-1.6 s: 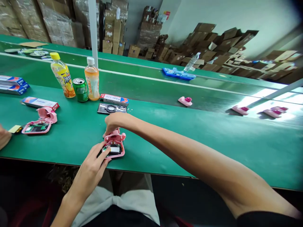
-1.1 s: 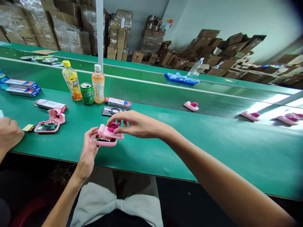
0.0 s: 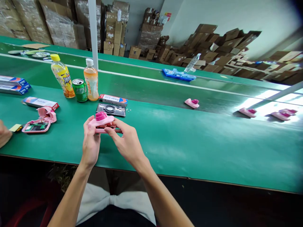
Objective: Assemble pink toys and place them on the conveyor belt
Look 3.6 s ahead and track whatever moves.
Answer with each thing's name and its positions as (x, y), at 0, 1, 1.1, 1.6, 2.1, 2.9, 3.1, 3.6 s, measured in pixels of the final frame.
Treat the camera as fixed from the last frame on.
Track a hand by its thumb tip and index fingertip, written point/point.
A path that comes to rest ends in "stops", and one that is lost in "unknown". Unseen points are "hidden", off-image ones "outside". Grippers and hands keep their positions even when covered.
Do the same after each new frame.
pink toy camera: (102, 123) (92, 128) (90, 127) (99, 125) (136, 88) (139, 85) stops
black smartphone with ring case: (111, 110) (111, 110) (111, 110) (111, 110) (111, 110) (110, 113) (110, 114) (111, 103)
right hand: (105, 127)/(103, 125) (112, 139)/(120, 138) (115, 139)/(122, 140) (121, 138)/(124, 136) (138, 91)/(142, 93) (113, 119)/(110, 106) (113, 121)/(109, 107) (121, 94)/(123, 81)

